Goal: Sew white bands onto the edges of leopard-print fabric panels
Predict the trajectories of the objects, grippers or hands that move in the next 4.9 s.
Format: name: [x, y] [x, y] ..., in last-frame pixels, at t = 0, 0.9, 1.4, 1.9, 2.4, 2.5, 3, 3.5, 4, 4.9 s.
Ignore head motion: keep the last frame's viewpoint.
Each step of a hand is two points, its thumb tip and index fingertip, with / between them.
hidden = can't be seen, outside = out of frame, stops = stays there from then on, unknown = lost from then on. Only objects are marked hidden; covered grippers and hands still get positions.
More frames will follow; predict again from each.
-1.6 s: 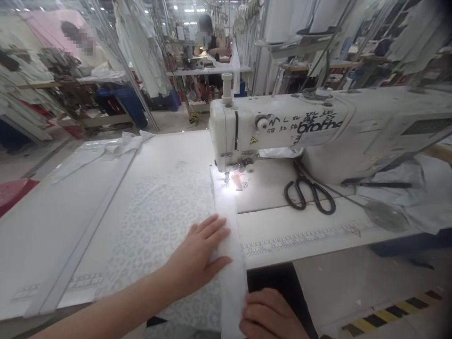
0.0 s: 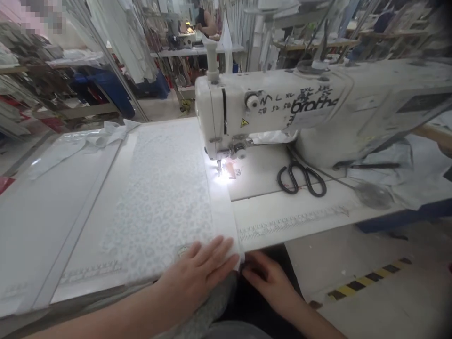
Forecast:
leopard-print panel with white band: [171, 200] [177, 205] [178, 204] [178, 203] [178, 204] [178, 205] [168, 205] [168, 191] [169, 184] [167, 173]
left hand: [212, 281]/[237, 261] [236, 302]/[247, 300] [239, 302]/[249, 302] [241, 303]/[249, 301] [241, 301]/[248, 298] [228, 276]/[232, 261] [212, 231]/[216, 209] [217, 219]/[219, 199] [215, 203]/[217, 188] [211, 189]/[220, 185]
right hand: [246, 272]/[239, 265] [248, 296]/[251, 312] [251, 289]/[251, 309] [253, 285]/[253, 311] [255, 299]/[246, 300] [251, 295]/[245, 299] [244, 290]/[236, 298] [237, 250]/[230, 262] [228, 211]/[224, 220] [224, 185]/[217, 190]

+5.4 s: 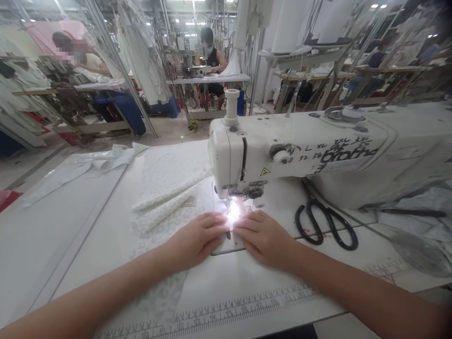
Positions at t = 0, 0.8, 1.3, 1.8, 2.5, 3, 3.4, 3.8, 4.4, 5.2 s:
leopard-print panel with white band: [173, 209] [174, 198] [173, 198] [173, 198] [110, 244] [14, 315] [87, 244] [112, 220] [122, 221] [121, 219]
left hand: [223, 238]/[236, 231] [220, 221]/[230, 214] [220, 220]/[229, 212] [218, 219]/[227, 210] unknown
right hand: [244, 235]/[232, 236] [241, 229]/[232, 218] [241, 228]/[233, 220] [242, 224]/[236, 221] [206, 258]/[189, 244] outside/[134, 317] [228, 270]/[220, 238] [240, 248]/[231, 226] [238, 245]/[231, 219] [239, 244]/[232, 217]

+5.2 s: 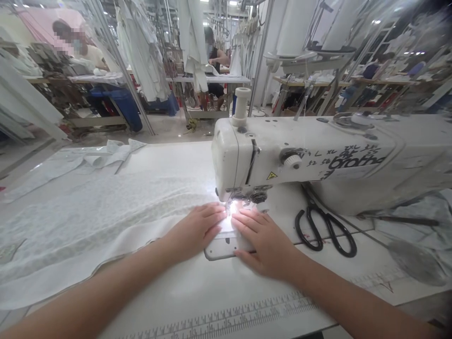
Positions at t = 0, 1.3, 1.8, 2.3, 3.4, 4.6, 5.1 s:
leopard-print panel with white band: [113, 221] [93, 228] [64, 229] hidden outside outside outside
black scissors: [321, 221] [321, 221] [319, 220] [329, 265] outside outside [336, 256]
left hand: [220, 227]/[229, 218] [217, 219]/[227, 215] [223, 204]/[232, 195] unknown
right hand: [237, 250]/[231, 221] [276, 233]/[268, 224] [321, 233]/[326, 223] [317, 269]/[324, 272] outside outside outside/[272, 327]

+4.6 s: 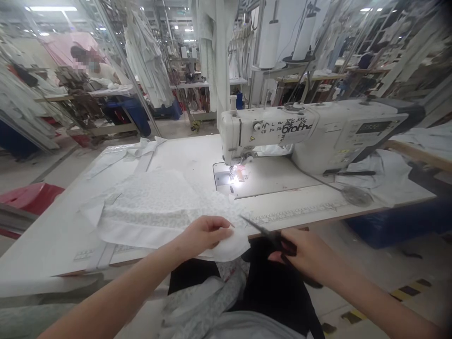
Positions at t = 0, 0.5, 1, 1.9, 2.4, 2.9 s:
leopard-print panel with white band: [159, 217] [160, 212] [161, 216] [159, 247] [172, 269] [203, 297]
black scissors: [278, 242] [296, 187] stops
left hand: [232, 230]/[232, 236] [216, 226]/[221, 212] [227, 225]/[239, 224] [225, 243]/[229, 234] [212, 311]/[214, 313] [190, 274]/[185, 257]
right hand: [271, 250]/[290, 250] [256, 216]/[253, 205] [242, 226]/[241, 222] [235, 263]/[237, 270] [219, 267]/[224, 280] [230, 270]/[235, 273]

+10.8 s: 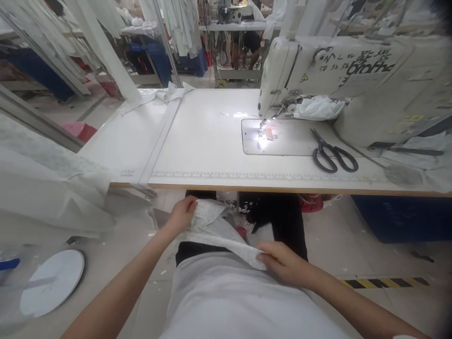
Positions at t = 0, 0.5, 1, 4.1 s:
leopard-print fabric panel: [219, 233] [216, 231] [182, 154] [228, 135]
left hand: [199, 204]/[200, 205] [167, 277]/[162, 286] [159, 183]/[165, 178] [291, 179]/[283, 184]
right hand: [258, 255]/[262, 266] [238, 196]/[243, 209] [230, 51]/[225, 38] unknown

